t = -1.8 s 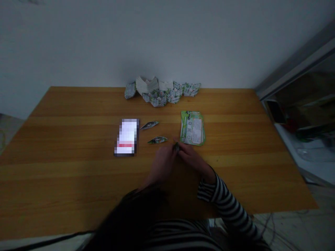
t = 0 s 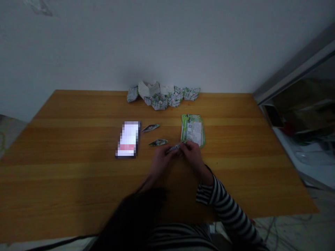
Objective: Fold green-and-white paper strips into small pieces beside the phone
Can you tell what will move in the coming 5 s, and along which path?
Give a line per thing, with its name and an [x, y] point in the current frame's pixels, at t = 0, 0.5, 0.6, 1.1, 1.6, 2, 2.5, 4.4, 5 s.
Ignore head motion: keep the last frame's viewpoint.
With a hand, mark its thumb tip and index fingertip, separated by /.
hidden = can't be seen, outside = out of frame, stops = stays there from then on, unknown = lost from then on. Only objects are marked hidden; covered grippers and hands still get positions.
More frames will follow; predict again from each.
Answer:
folded green-and-white paper boat: [175, 149] [174, 145] [172, 146] [168, 135] [168, 134] [165, 133] [157, 130] [146, 139] [146, 139]
green-and-white printed paper sheet: [193, 130] [193, 130] [193, 130] [193, 130] [193, 130] [193, 130] [193, 130] [170, 140] [170, 138]
left hand: [177, 150]/[177, 153] [171, 145]/[171, 153] [170, 145]/[171, 152] [166, 134]/[167, 143] [162, 134]/[167, 142] [165, 132]/[166, 136] [152, 129]/[153, 129] unknown
right hand: [179, 143]/[181, 151] [176, 144]/[176, 150] [175, 142]/[175, 150] [171, 131]/[171, 141] [175, 129]/[173, 144] [166, 132]/[166, 140] [166, 132]/[163, 129] [173, 155]/[164, 153] [176, 143]/[179, 149]

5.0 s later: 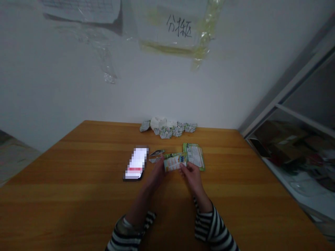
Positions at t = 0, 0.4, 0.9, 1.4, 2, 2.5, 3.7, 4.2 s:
green-and-white printed paper sheet: [175, 162] [177, 160] [177, 161] [179, 174] [180, 174] [177, 170] [177, 165] [178, 159]
left hand: [165, 154]/[175, 160] [173, 159]/[176, 159] [172, 159]/[175, 159] [175, 166]/[176, 172] [174, 164]/[173, 169] [174, 162]/[175, 166] [176, 162]/[177, 166] [173, 160]/[173, 154]
right hand: [181, 164]/[183, 171] [183, 163]/[186, 171] [183, 163]/[186, 171] [187, 162]/[189, 160] [182, 167]/[186, 176] [182, 165]/[184, 175] [185, 161]/[182, 166] [183, 164]/[182, 163]

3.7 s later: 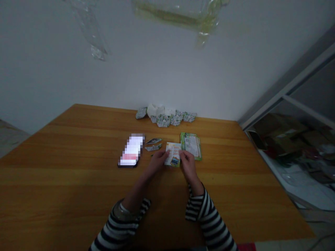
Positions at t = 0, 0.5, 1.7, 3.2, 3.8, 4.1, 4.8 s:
green-and-white printed paper sheet: [173, 154] [175, 148] [176, 149] [174, 160] [176, 158] [178, 157] [177, 160]
left hand: [172, 151]/[173, 155] [169, 149]/[170, 143] [172, 150]/[172, 148] [173, 153]/[173, 155] [174, 152]/[173, 155] [175, 154]/[171, 152] [174, 156]/[167, 151]
right hand: [181, 151]/[178, 155] [180, 154]/[178, 152] [180, 151]/[184, 158] [176, 154]/[174, 156] [180, 153]/[180, 157] [182, 153]/[181, 156] [182, 156]/[179, 159]

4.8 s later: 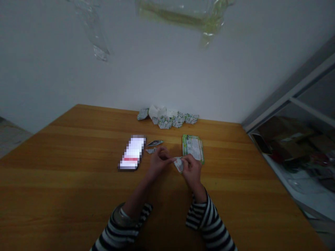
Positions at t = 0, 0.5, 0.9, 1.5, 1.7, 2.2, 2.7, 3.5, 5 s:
green-and-white printed paper sheet: [179, 164] [176, 162] [174, 161] [175, 156] [169, 156] [168, 165] [174, 166] [173, 164] [174, 158]
left hand: [176, 159]/[168, 154] [173, 155]/[173, 160] [173, 155]/[174, 161] [171, 155]/[172, 158] [167, 153]/[169, 156] [170, 155]/[169, 152] [174, 159]/[171, 162] [173, 157]/[168, 163] [170, 154]/[171, 157]
right hand: [184, 159]/[181, 163] [181, 157]/[181, 163] [181, 156]/[180, 162] [182, 154]/[181, 160] [179, 154]/[176, 158] [171, 169]/[171, 160] [175, 159]/[178, 163] [177, 158]/[178, 163] [171, 159]/[171, 158]

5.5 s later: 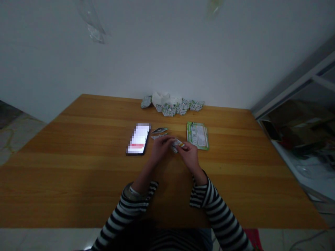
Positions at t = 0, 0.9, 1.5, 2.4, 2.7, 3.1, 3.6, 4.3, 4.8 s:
green-and-white printed paper sheet: [176, 145] [177, 142] [180, 142] [183, 139] [184, 138] [186, 140] [185, 140] [181, 142] [180, 146]
left hand: [174, 140]/[175, 141] [172, 137]/[174, 136] [177, 143]/[178, 142] [178, 140]/[176, 140] [177, 140]/[175, 140] [178, 140]/[174, 137] [178, 141]/[178, 142] [180, 142]/[178, 147] [179, 147]/[179, 145]
right hand: [176, 146]/[177, 150] [182, 145]/[177, 141] [185, 144]/[182, 140] [185, 141]/[186, 145] [184, 141]/[186, 144] [185, 139]/[191, 139] [184, 140]/[189, 134] [184, 140]/[183, 145] [183, 145]/[182, 145]

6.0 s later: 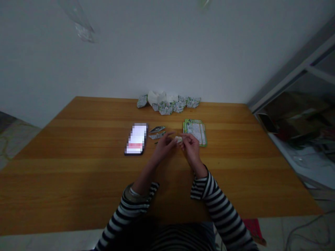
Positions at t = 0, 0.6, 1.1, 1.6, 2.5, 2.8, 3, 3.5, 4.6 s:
green-and-white printed paper sheet: [178, 140] [175, 136] [174, 136] [173, 135] [177, 141] [181, 140] stops
left hand: [178, 140]/[177, 135] [172, 136]/[173, 134] [170, 136]/[172, 134] [170, 139]/[172, 135] [175, 140]/[176, 138] [178, 145]/[180, 137] [178, 145]/[179, 135] [177, 142]/[179, 136] [174, 139]/[176, 131]
right hand: [183, 136]/[180, 135] [178, 139]/[179, 129] [174, 142]/[174, 130] [176, 141]/[178, 130] [181, 140]/[178, 133] [183, 145]/[180, 134] [183, 145]/[181, 135] [181, 148]/[179, 138] [187, 139]/[185, 130]

